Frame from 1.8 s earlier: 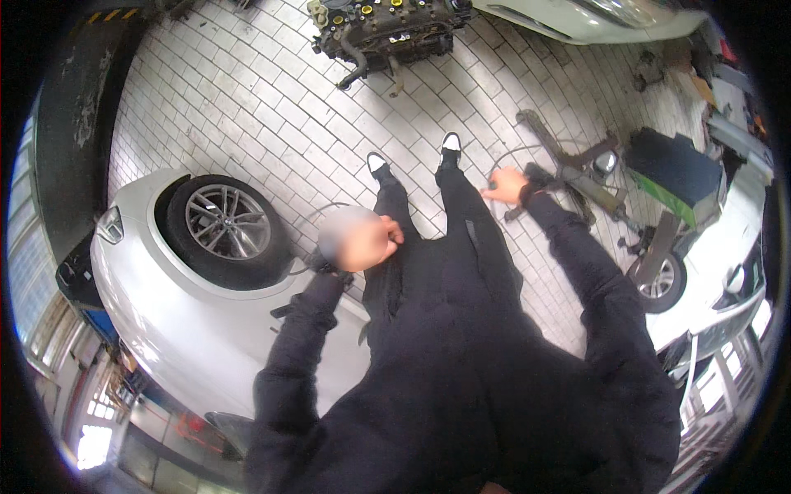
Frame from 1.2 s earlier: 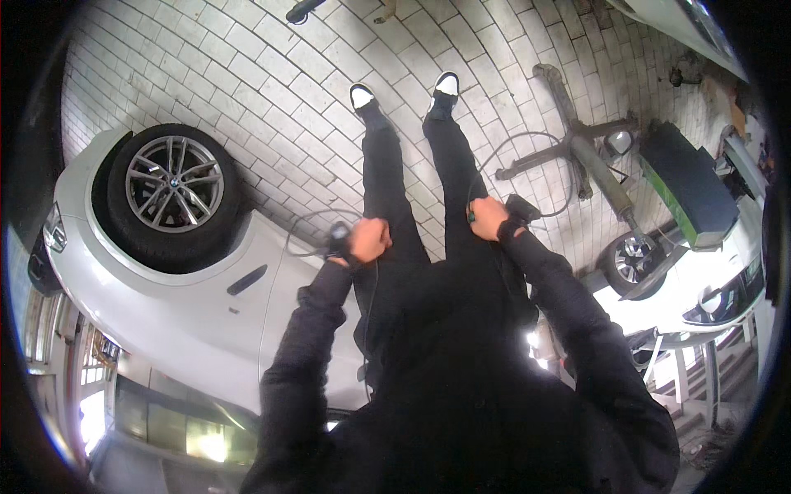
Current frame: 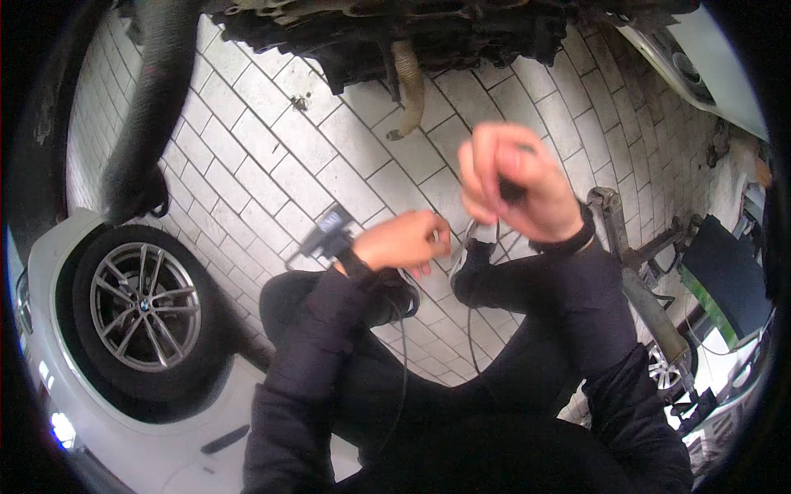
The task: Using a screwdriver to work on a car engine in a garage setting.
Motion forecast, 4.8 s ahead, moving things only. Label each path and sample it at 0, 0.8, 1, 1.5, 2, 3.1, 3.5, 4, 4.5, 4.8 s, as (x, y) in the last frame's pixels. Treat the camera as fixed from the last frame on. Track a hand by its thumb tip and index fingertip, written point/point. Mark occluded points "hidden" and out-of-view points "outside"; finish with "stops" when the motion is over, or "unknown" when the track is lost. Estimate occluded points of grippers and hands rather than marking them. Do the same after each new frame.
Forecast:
green-handled screwdriver: (510, 189) (489, 96) (461, 111) (438, 121) (418, 109) (456, 100) (487, 67) (530, 56) (560, 72) (524, 69)
left hand: (443, 247)/(442, 252) (444, 130)/(461, 144) (402, 134)/(428, 142) (441, 123)/(485, 110) (432, 118)/(449, 116) (400, 95)/(439, 92) (378, 84)/(406, 89) outside unknown
right hand: (506, 153)/(501, 189) (535, 44)/(522, 51) (513, 81)/(513, 102) (488, 185)/(440, 146) (435, 168)/(423, 138) (443, 164)/(440, 131) (472, 138)/(468, 107) (510, 113)/(503, 92) (526, 122)/(519, 104) (503, 120)/(495, 106)

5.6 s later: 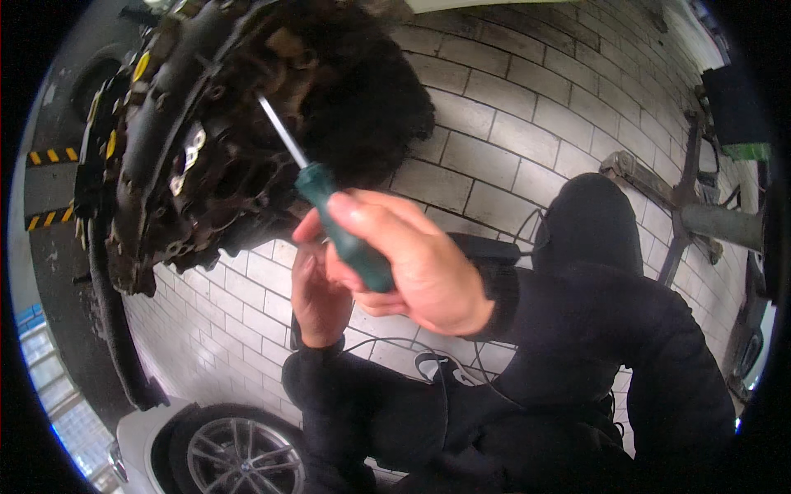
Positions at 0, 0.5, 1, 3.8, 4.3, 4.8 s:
green-handled screwdriver: (309, 175) (346, 148) (336, 151) (325, 160) (316, 161) (297, 168)
left hand: (303, 255)/(328, 239) (365, 153)/(395, 144) (348, 157)/(401, 159) (327, 173)/(382, 174) (316, 177)/(378, 173) (293, 190)/(359, 186)
right hand: (351, 196)/(311, 239) (374, 226)/(396, 139) (413, 246)/(421, 160) unknown

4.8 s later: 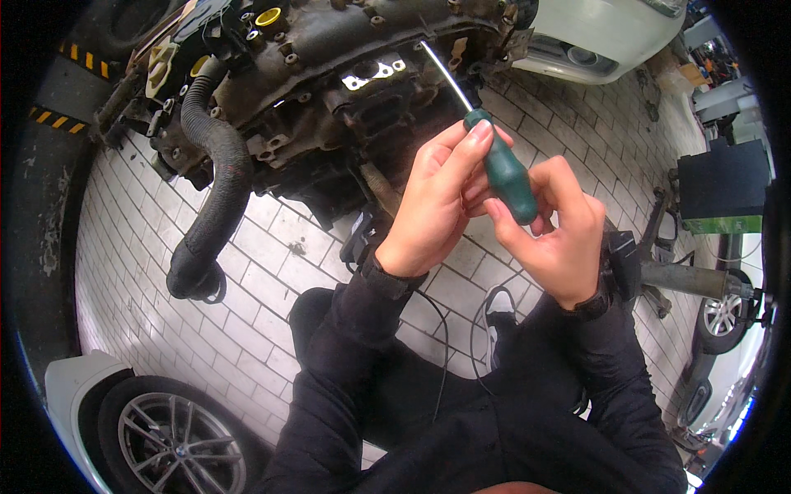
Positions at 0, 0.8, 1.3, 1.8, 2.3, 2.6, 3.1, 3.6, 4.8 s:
left hand: (482, 127)/(508, 143) (485, 129)/(504, 147) (485, 132)/(506, 149) (484, 121)/(505, 132) (483, 121)/(510, 135) (491, 128)/(512, 138) (496, 130)/(522, 140) (498, 134)/(525, 152) (500, 137)/(523, 145)
right hand: (496, 204)/(528, 193) (495, 207)/(530, 197) (497, 205)/(528, 197) (509, 185)/(533, 142) (511, 185)/(532, 122) (517, 193)/(545, 107) (514, 193)/(551, 104) (512, 207)/(547, 118) (523, 199)/(554, 115)

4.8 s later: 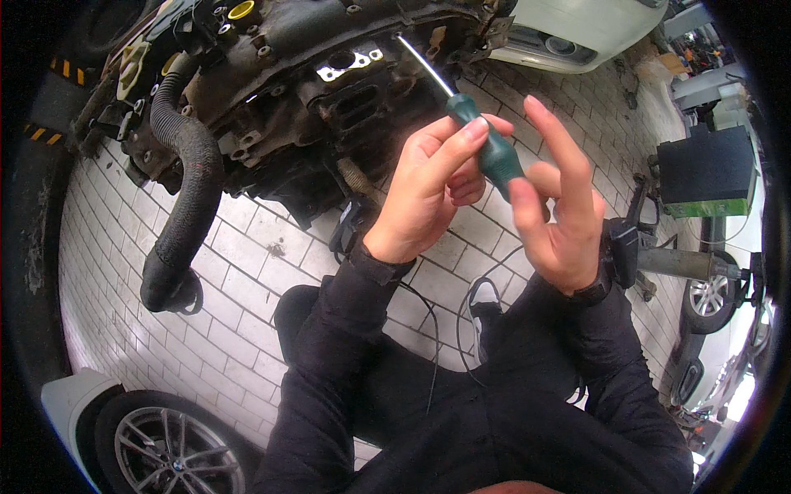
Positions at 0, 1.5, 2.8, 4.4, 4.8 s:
green-handled screwdriver: (459, 104) (458, 104) (483, 111) (476, 101) (477, 101)
left hand: (483, 125)/(507, 133) (469, 114)/(494, 125) (489, 111)/(499, 138) (488, 110)/(502, 130) (482, 113)/(495, 123)
right hand: (508, 189)/(539, 101) (512, 184)/(529, 132) (505, 175)/(519, 140) (495, 154)/(524, 91) (506, 148)/(525, 91)

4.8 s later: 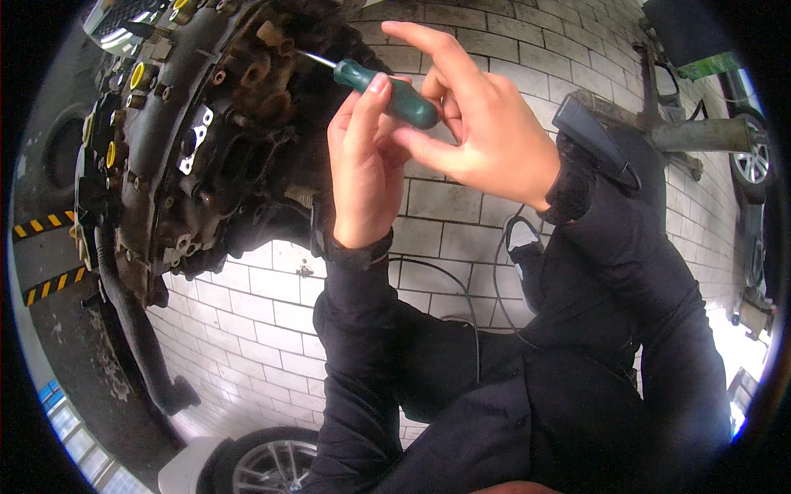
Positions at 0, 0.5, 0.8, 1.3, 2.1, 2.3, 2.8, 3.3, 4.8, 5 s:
green-handled screwdriver: (350, 73) (345, 77) (346, 75) (347, 78) (374, 134) (359, 143) (357, 139) (350, 131) stops
left hand: (370, 78)/(402, 76) (367, 82)/(406, 84) (369, 80)/(403, 84) (368, 79)/(398, 86) (387, 137)/(406, 142) (374, 145)/(395, 150) (368, 140)/(388, 142) (359, 134)/(382, 129) (362, 127)/(390, 125) (362, 130)/(388, 132)
right hand: (413, 106)/(390, 26) (405, 118)/(378, 34) (410, 109)/(386, 31) (406, 111)/(381, 35) (430, 187)/(386, 107) (415, 192)/(369, 112) (410, 187)/(367, 109) (387, 175)/(379, 106) (398, 159)/(389, 103) (394, 171)/(384, 117)

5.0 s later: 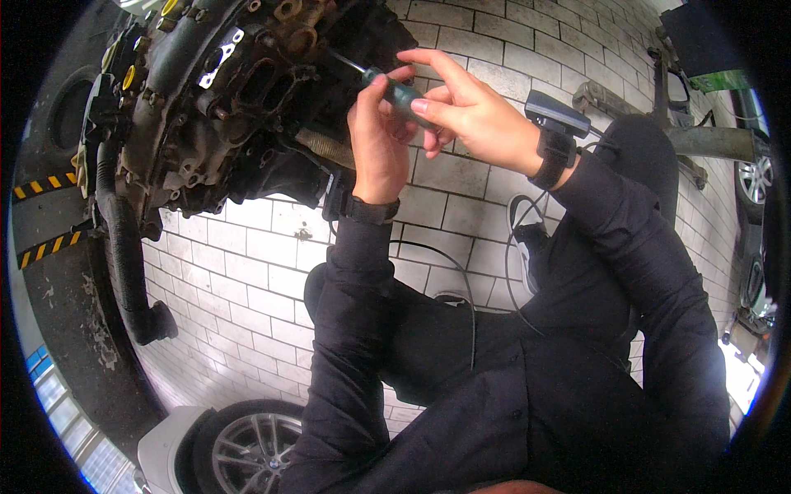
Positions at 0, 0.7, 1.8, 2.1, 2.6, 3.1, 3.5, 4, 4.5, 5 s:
green-handled screwdriver: (372, 77) (374, 79) (377, 82) (393, 110) (363, 121) (367, 120) (368, 117) (365, 111) stops
left hand: (382, 78)/(407, 85) (379, 72)/(403, 82) (372, 73)/(400, 80) (385, 100)/(414, 105) (343, 106)/(369, 111) (347, 107)/(374, 101) (351, 107)/(377, 104) (353, 99)/(369, 104) (360, 106)/(369, 103) (369, 122)/(393, 118)
right hand: (412, 114)/(405, 68) (417, 109)/(403, 49) (417, 113)/(402, 62) (421, 135)/(401, 84) (380, 140)/(375, 110) (384, 137)/(381, 111) (388, 137)/(385, 108) (388, 132)/(388, 98) (395, 132)/(401, 98) (392, 149)/(397, 109)

